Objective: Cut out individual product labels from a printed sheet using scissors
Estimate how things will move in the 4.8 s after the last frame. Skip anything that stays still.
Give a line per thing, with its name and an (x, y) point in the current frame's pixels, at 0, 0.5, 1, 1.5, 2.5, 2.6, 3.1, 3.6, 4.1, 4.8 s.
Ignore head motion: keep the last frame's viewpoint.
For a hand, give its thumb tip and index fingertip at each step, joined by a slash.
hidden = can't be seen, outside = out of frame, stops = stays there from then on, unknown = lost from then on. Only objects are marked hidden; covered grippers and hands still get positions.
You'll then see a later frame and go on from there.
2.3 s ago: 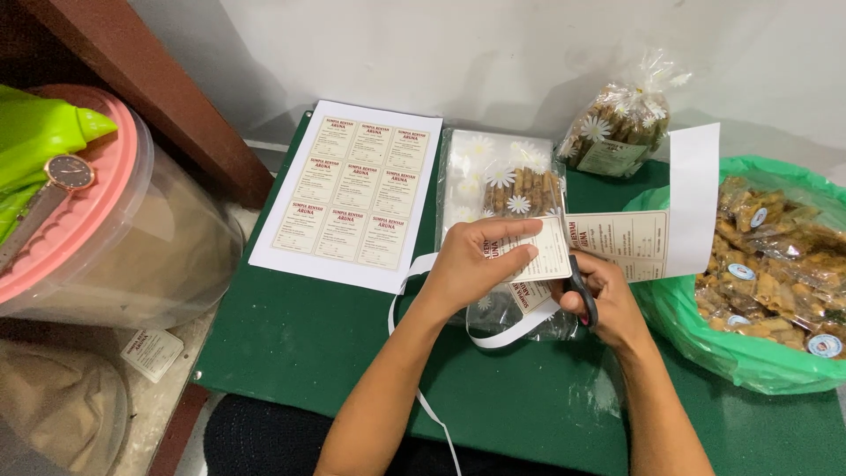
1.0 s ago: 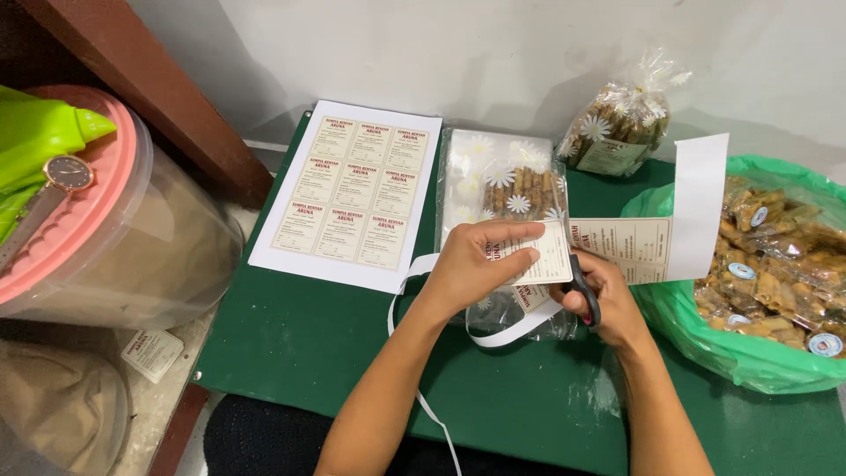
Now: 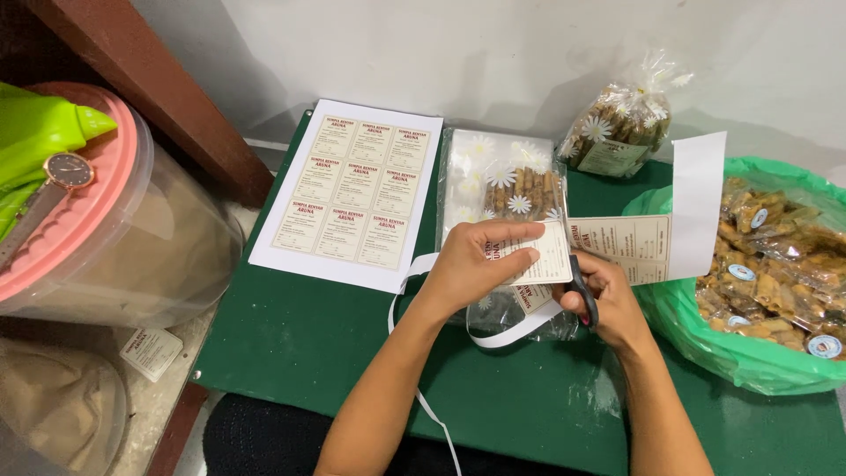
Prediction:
single cream product label: (530, 253) (527, 255) (531, 256) (529, 255) (523, 256) (524, 256) (519, 256) (519, 256) (518, 260) (516, 264)
left hand: (532, 256)/(540, 228) (531, 260)/(541, 231) (534, 261)/(545, 234) (534, 260)/(544, 232) (527, 260)/(544, 237) (526, 260)/(543, 237) (523, 258)/(541, 235) (525, 259)/(540, 236) (521, 263)/(539, 239) (515, 264)/(537, 249)
right hand: (555, 297)/(552, 281) (559, 297)/(561, 289) (566, 300)/(558, 288) (562, 298)/(560, 288) (567, 308)/(564, 291) (567, 309)/(565, 291) (570, 312)/(565, 291) (564, 312)/(559, 289) (575, 317)/(567, 294) (579, 326)/(570, 303)

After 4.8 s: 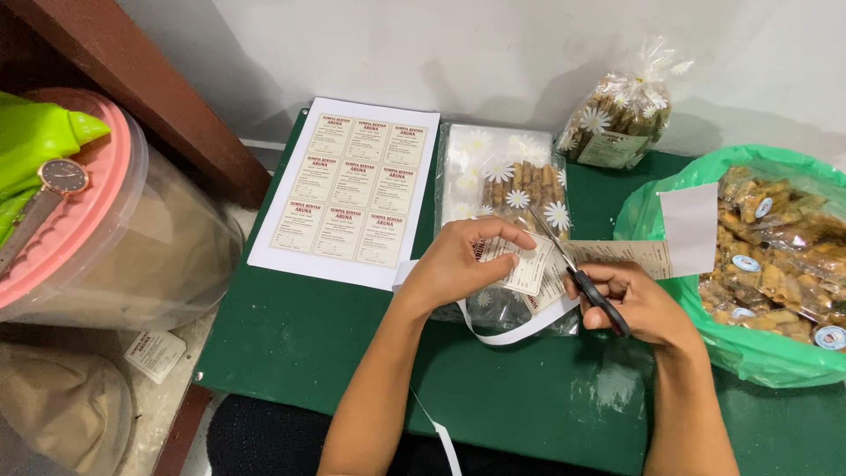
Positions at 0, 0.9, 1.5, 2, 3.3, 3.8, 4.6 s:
black-handled scissors: (576, 274) (576, 275) (575, 278) (573, 278) (601, 240) (590, 241) (653, 250)
single cream product label: (513, 260) (514, 263) (513, 266) (513, 266) (534, 265) (525, 241) (544, 259)
partly cut label sheet with trailing white strip: (632, 257) (599, 235) (599, 237) (599, 238) (579, 223) stops
left hand: (512, 260)/(534, 245) (510, 264)/(533, 249) (511, 267)/(533, 252) (509, 267)/(532, 252) (539, 271)/(533, 172) (531, 234)/(522, 198) (547, 251)/(546, 241)
right hand: (579, 322)/(570, 298) (584, 323)/(566, 301) (582, 329)/(565, 304) (579, 329)/(565, 303) (554, 267)/(572, 243) (544, 263)/(563, 246) (582, 244)/(616, 239)

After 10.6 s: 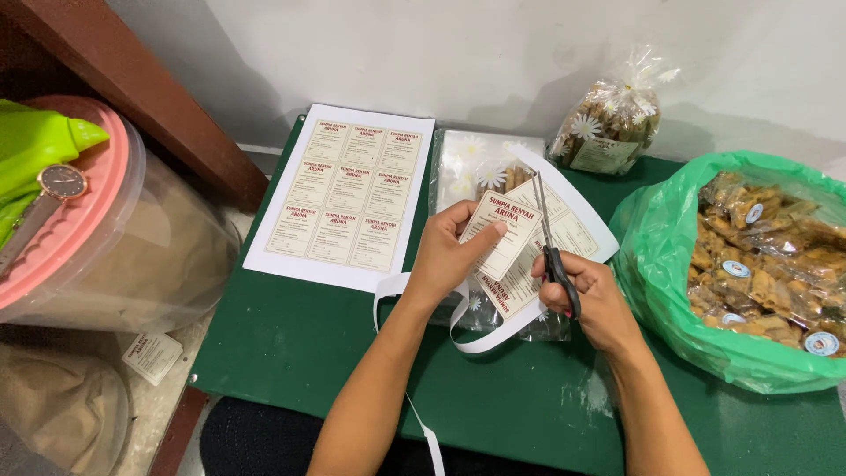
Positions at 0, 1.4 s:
black-handled scissors: (550, 251) (552, 274)
left hand: (507, 226)/(503, 216) (491, 243)/(495, 218)
right hand: (540, 288)/(535, 277) (556, 314)/(543, 303)

